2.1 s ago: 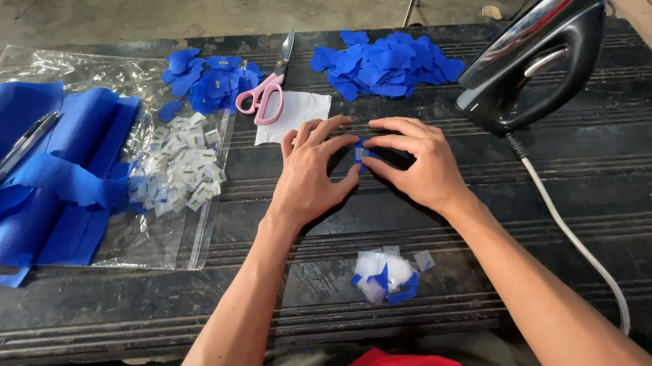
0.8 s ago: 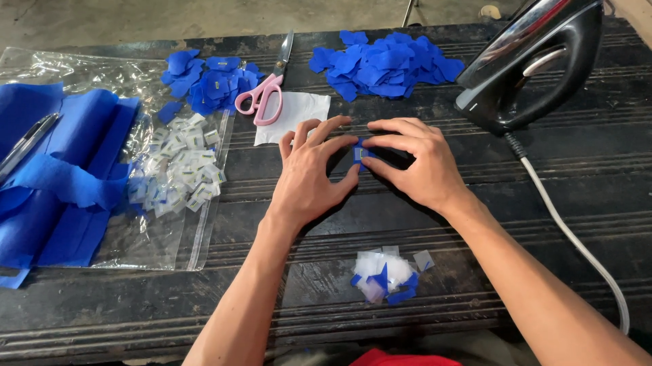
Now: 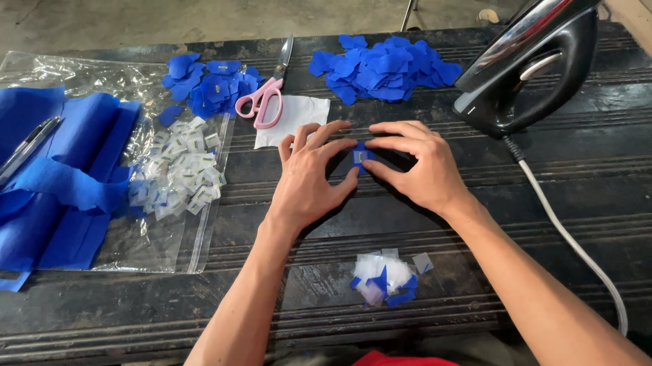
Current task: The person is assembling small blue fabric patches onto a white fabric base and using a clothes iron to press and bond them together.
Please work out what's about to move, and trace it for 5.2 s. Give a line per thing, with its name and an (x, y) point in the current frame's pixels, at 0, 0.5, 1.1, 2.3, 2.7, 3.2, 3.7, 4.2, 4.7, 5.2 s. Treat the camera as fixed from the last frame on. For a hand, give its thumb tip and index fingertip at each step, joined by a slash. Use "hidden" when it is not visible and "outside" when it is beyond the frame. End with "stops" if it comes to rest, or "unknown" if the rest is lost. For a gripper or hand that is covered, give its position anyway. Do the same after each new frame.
white square cloth: (292, 120) (292, 119) (294, 123) (296, 121) (302, 105) (349, 120) (362, 145) (363, 149) (363, 154) (356, 150)
left hand: (355, 174)/(357, 146) (323, 153)/(326, 128) (325, 157)/(318, 137) (306, 147)/(299, 113) (295, 124)/(290, 91) (354, 146)/(364, 119) (322, 132)/(323, 112) (326, 138)/(316, 115) (328, 143)/(320, 128) (319, 137)/(314, 122)
right hand: (366, 161)/(366, 146) (367, 159)/(366, 143) (366, 161)/(366, 145) (379, 151)/(372, 143) (386, 133)/(378, 131) (383, 107)/(372, 100) (390, 145)/(385, 132) (391, 147)/(386, 137) (391, 148)/(387, 139) (384, 145)/(385, 136)

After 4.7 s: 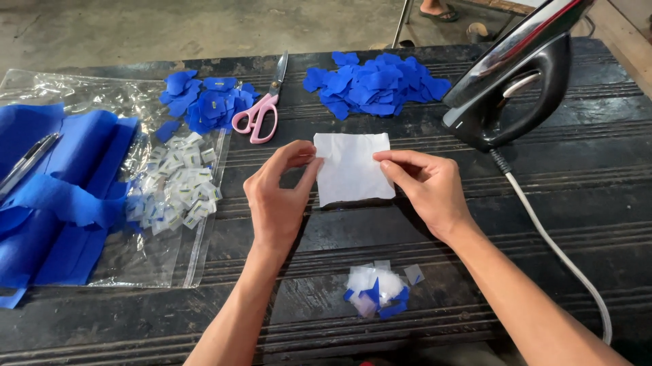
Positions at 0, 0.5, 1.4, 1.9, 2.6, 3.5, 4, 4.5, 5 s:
black clothes iron: (512, 83) (512, 83) (512, 83) (512, 83) (498, 63) (437, 161) (432, 179) (433, 177) (434, 170)
left hand: (320, 159)/(312, 145) (311, 153)/(306, 139) (323, 166)/(321, 151) (315, 163)/(317, 157) (314, 158)/(314, 150) (316, 161)/(317, 157) stops
right hand: (380, 163)/(377, 154) (374, 160)/(374, 151) (380, 163)/(379, 156) (473, 126)/(498, 136) (526, 66)/(534, 72) (413, 131)/(442, 134) (415, 161)/(444, 139) (418, 165)/(441, 142) (420, 157)/(445, 128)

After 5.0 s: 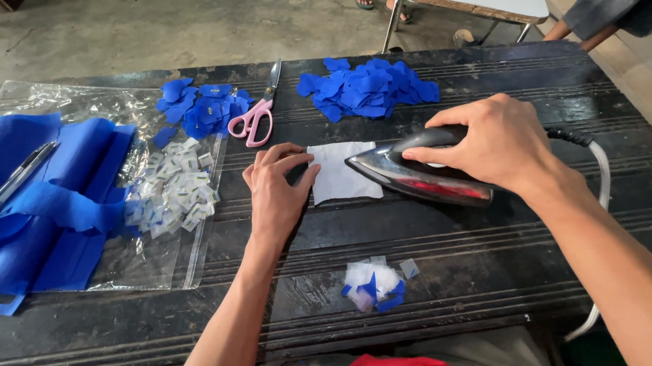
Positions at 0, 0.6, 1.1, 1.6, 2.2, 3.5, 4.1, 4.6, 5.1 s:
white square cloth: (343, 172) (343, 171) (343, 171) (344, 173) (344, 172) (343, 171) (345, 169) (345, 168) (342, 156)
black clothes iron: (425, 168) (423, 172) (424, 173) (431, 147) (488, 53) (499, 83) stops
left hand: (318, 167)/(315, 161) (317, 167)/(315, 160) (317, 168)/(315, 161) (317, 168)/(315, 161) (316, 167)/(315, 161) (317, 166)/(312, 154) (356, 201)/(344, 171) (340, 197)/(344, 173) (331, 170)/(337, 173)
right hand: (410, 154)/(433, 127) (408, 163)/(426, 134) (411, 161)/(429, 133) (425, 127)/(440, 116) (537, 21)/(539, 39) (534, 77)/(532, 98) (462, 136)/(535, 99) (469, 136)/(559, 102) (389, 168)/(375, 168)

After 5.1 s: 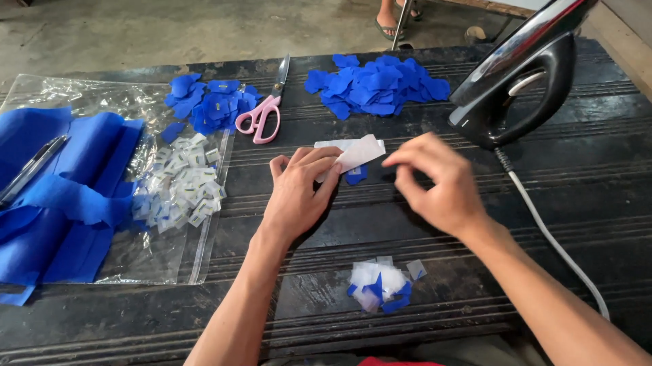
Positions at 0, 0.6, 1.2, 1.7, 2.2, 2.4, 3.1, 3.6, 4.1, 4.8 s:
white square cloth: (350, 155) (335, 141) (312, 136) (295, 128) stops
left hand: (339, 168)/(345, 171) (320, 154)/(330, 142) (335, 165)/(312, 145) (322, 152)/(291, 139) (318, 152)/(293, 142) (338, 160)/(329, 139) (351, 182)/(351, 161) stops
right hand: (399, 167)/(385, 167) (372, 177)/(364, 175) (378, 175)/(370, 173) (370, 175)/(366, 173) (363, 180)/(361, 170) (362, 177)/(361, 162) (363, 176)/(362, 170) (362, 177)/(364, 172) (365, 174)/(366, 174) (365, 172)/(365, 166)

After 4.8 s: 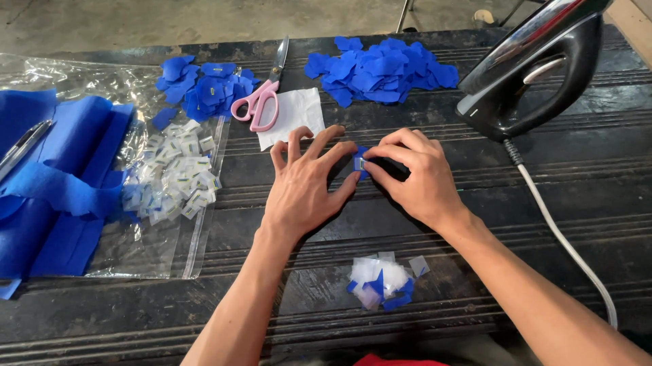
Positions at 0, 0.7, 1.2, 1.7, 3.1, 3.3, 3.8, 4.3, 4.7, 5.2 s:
white square cloth: (289, 118) (289, 118) (289, 118) (289, 118) (294, 121) (297, 128) (305, 129) (301, 131) (302, 133) (308, 129)
left hand: (352, 176)/(351, 152) (353, 176)/(352, 151) (353, 176)/(353, 151) (353, 176)/(352, 152) (315, 152)/(313, 123) (319, 150)/(314, 129) (323, 155)/(321, 130) (322, 154)/(317, 135) (312, 154)/(315, 129) (309, 149)/(316, 125)

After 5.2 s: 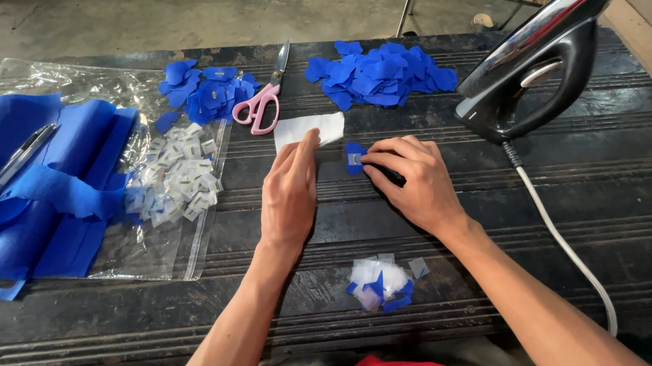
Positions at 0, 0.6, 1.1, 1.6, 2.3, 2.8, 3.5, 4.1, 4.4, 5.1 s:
white square cloth: (309, 132) (357, 150) (360, 161) stops
black clothes iron: (532, 73) (532, 73) (532, 73) (532, 73) (514, 68) (445, 161) (436, 163) (434, 162) (435, 161) (434, 155)
left hand: (309, 152)/(316, 129) (363, 178)/(368, 154) (328, 160)/(323, 151) (330, 161)/(329, 154) stops
right hand: (368, 164)/(366, 160) (387, 145)/(391, 160) (391, 152)/(399, 168) (545, 98)/(591, 116) (528, 37)/(550, 50) (428, 146)/(449, 126) (416, 148)/(431, 122) (417, 148)/(429, 125) (416, 149)/(430, 126) (416, 142)/(429, 118)

